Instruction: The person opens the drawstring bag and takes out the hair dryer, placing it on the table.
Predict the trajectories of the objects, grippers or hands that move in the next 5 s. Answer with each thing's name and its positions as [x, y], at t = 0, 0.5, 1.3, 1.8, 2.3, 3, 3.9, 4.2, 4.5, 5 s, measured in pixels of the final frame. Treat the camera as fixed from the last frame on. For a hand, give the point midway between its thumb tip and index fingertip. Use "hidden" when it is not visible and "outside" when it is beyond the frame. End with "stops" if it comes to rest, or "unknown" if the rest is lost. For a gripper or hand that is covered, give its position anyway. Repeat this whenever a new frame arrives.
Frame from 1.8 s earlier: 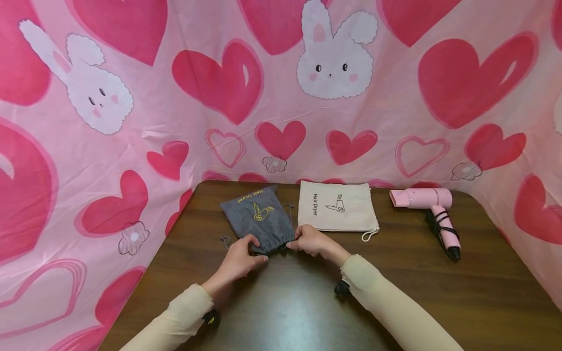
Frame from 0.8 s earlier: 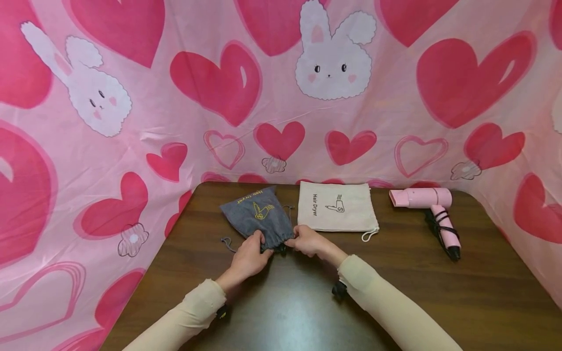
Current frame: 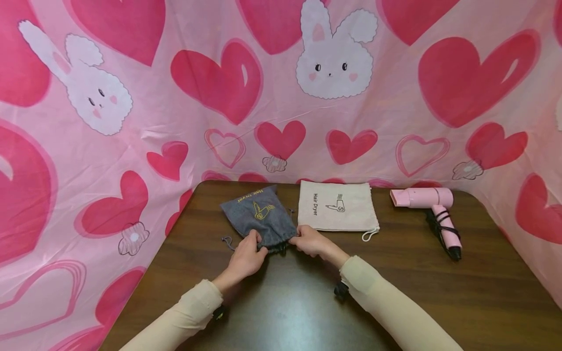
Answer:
left hand: [262, 247] [259, 248] [258, 251] [256, 252] [253, 253] [250, 254] [251, 252] [249, 253] stops
right hand: [294, 243] [295, 243] [297, 239] [298, 237] [299, 238] [302, 237] stops

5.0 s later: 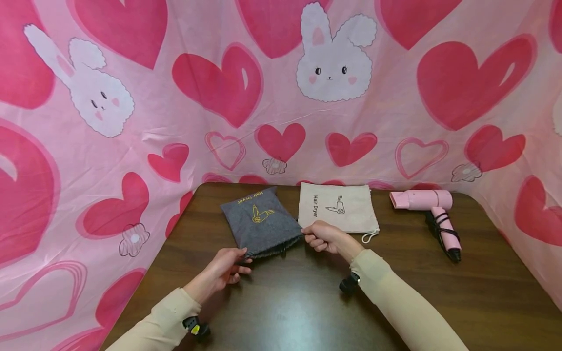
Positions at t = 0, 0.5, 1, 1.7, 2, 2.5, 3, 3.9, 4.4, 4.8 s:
left hand: [245, 256] [244, 252] [241, 252] [242, 251] [246, 253] [243, 256] [243, 258] [248, 254] [220, 200] [226, 192]
right hand: [305, 236] [303, 237] [305, 235] [305, 232] [304, 238] [305, 238] [308, 231] [311, 231] [312, 234] [309, 250]

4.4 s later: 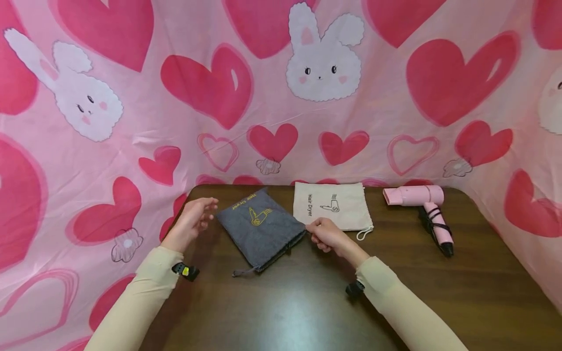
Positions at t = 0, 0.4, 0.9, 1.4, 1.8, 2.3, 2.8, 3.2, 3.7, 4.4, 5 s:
gray drawstring bag: [261, 226] [262, 226] [262, 226] [263, 229] [260, 232] [255, 238] stops
left hand: [214, 202] [220, 194] [231, 202] [229, 209] [225, 219] [220, 227] [229, 221] stops
right hand: [307, 233] [304, 250] [295, 255] [295, 255] [299, 253] [296, 254] [293, 253] [291, 255] [293, 256] [301, 259] [299, 256]

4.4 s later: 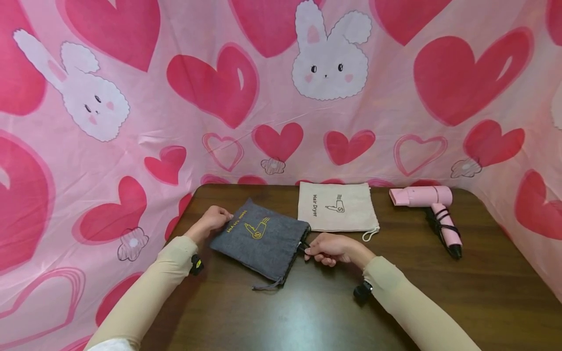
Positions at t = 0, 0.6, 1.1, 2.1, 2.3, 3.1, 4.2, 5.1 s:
right hand: [306, 260] [304, 257] [305, 259] [315, 265] [317, 267] [314, 252] [303, 254] [302, 253]

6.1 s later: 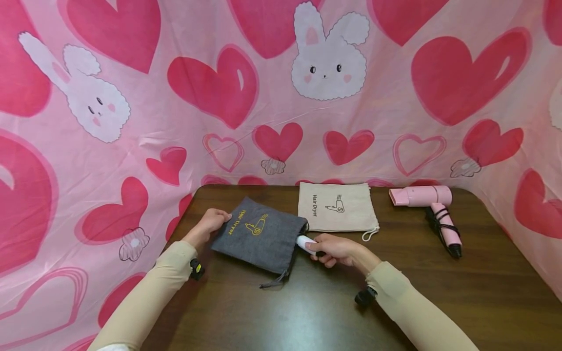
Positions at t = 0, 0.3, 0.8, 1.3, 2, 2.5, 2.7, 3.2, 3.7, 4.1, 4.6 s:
white hair dryer with black cord: [302, 242] [302, 241] [303, 241] [304, 240] [303, 240] [303, 241] [303, 241] [302, 239] [305, 235] [307, 233] [309, 231]
right hand: [307, 251] [307, 251] [308, 252] [311, 253] [314, 254] [313, 255] [314, 255] [316, 255] [319, 252] [321, 250] [324, 248]

